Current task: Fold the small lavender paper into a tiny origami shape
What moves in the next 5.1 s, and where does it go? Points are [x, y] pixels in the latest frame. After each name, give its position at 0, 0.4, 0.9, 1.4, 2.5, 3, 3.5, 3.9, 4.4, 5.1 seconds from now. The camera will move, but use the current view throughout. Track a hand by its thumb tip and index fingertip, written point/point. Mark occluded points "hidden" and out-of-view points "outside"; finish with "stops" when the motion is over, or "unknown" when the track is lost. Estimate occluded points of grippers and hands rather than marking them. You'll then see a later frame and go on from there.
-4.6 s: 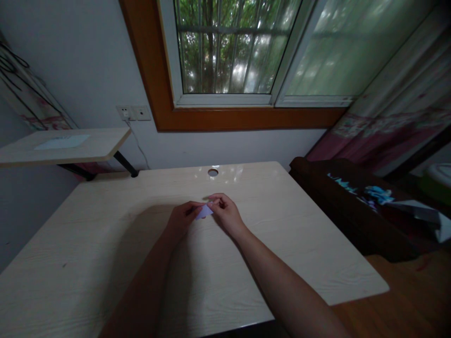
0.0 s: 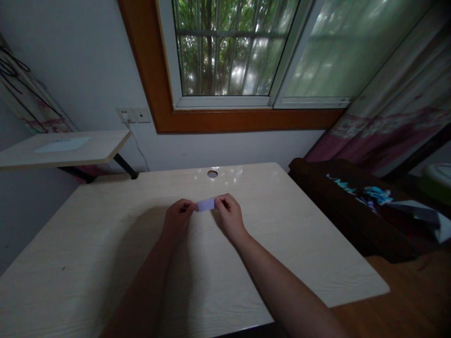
small lavender paper: [206, 205] [204, 207] [206, 210] [205, 214] [202, 211] [204, 205] [204, 207] [203, 207] [200, 203] [202, 203]
left hand: [194, 205]/[195, 208] [198, 207]/[200, 207] [200, 212]/[200, 215] [200, 212]/[201, 214] [196, 208]/[197, 212] [193, 206]/[194, 210] [205, 216]/[204, 203] [203, 215]/[204, 202] stops
right hand: [217, 200]/[215, 204] [213, 203]/[210, 206] [208, 210]/[206, 203] [206, 213]/[203, 213] [210, 207]/[207, 210] [217, 203]/[215, 205] [215, 203]/[213, 205] [215, 204]/[211, 205] [207, 207]/[206, 206] [206, 208]/[205, 206]

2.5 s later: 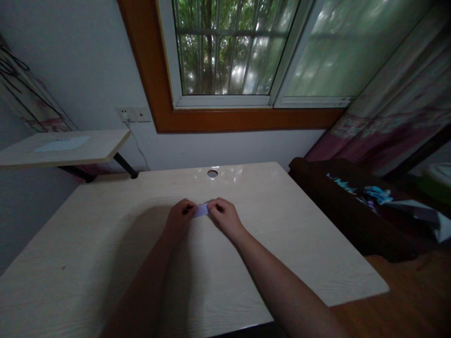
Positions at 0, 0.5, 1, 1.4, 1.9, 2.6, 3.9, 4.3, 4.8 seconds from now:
small lavender paper: [202, 210] [204, 205] [204, 206] [203, 206] [200, 203] [202, 203] [210, 229] [209, 228] [207, 222]
left hand: [196, 207]/[197, 212] [193, 206]/[194, 209] [205, 215]/[204, 202] [203, 214]/[204, 201] [200, 209]/[200, 201] [202, 211]/[202, 202] [211, 239]/[214, 223] [209, 234]/[211, 225] [206, 227]/[208, 220]
right hand: [210, 206]/[207, 209] [217, 202]/[215, 204] [215, 203]/[213, 205] [215, 204]/[211, 205] [207, 206]/[206, 205] [206, 207]/[205, 206] [220, 198]/[216, 199] stops

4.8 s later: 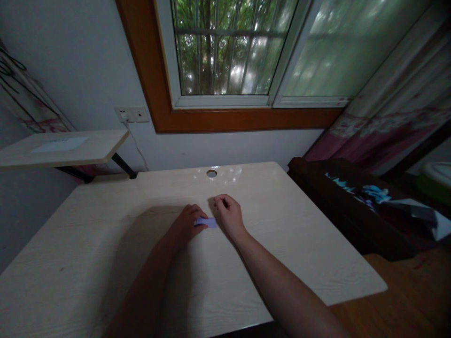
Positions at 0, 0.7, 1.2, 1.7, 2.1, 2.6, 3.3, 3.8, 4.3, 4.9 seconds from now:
small lavender paper: [206, 223] [204, 207] [200, 204] [200, 209] [203, 211] [201, 208] [204, 209] stops
left hand: [206, 227]/[207, 221] [200, 212]/[200, 212] [197, 207]/[196, 205] [197, 206]/[196, 203] [201, 211]/[200, 215] [198, 209]/[196, 213] [201, 211]/[198, 215] stops
right hand: [217, 199]/[214, 202] [213, 201]/[211, 202] [207, 206]/[206, 201] [208, 207]/[205, 202] [209, 205]/[207, 199] [205, 208]/[206, 200] [208, 206]/[206, 201] stops

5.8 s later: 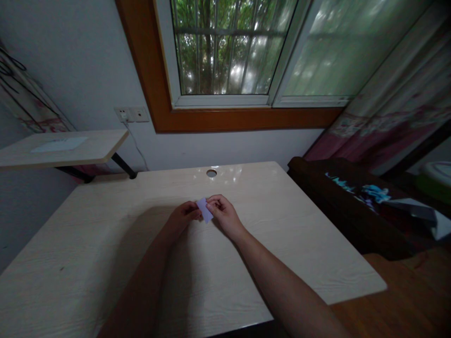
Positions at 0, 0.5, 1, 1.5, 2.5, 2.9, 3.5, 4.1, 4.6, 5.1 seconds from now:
left hand: [202, 212]/[199, 214] [201, 211]/[199, 215] [201, 209]/[199, 214] [200, 210]/[199, 213] [201, 210]/[197, 212] [196, 206]/[193, 210] [200, 208]/[193, 200] [194, 204]/[191, 197] [190, 202]/[195, 200] [197, 211]/[198, 205]
right hand: [209, 206]/[208, 202] [210, 205]/[209, 202] [210, 205]/[209, 202] [208, 205]/[208, 204] [204, 209]/[201, 206] [208, 205]/[206, 207] [206, 207]/[205, 211] [209, 207]/[203, 205] stops

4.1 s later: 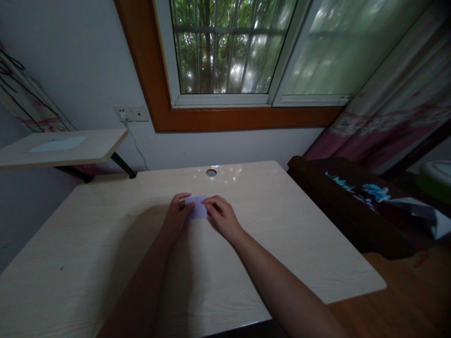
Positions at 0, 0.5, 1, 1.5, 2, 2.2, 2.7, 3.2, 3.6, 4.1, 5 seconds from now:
left hand: [194, 204]/[190, 196] [190, 202]/[195, 199] [197, 211]/[198, 204] [197, 207]/[196, 208] [197, 209]/[193, 203] [198, 209]/[196, 200] [199, 209]/[198, 204] stops

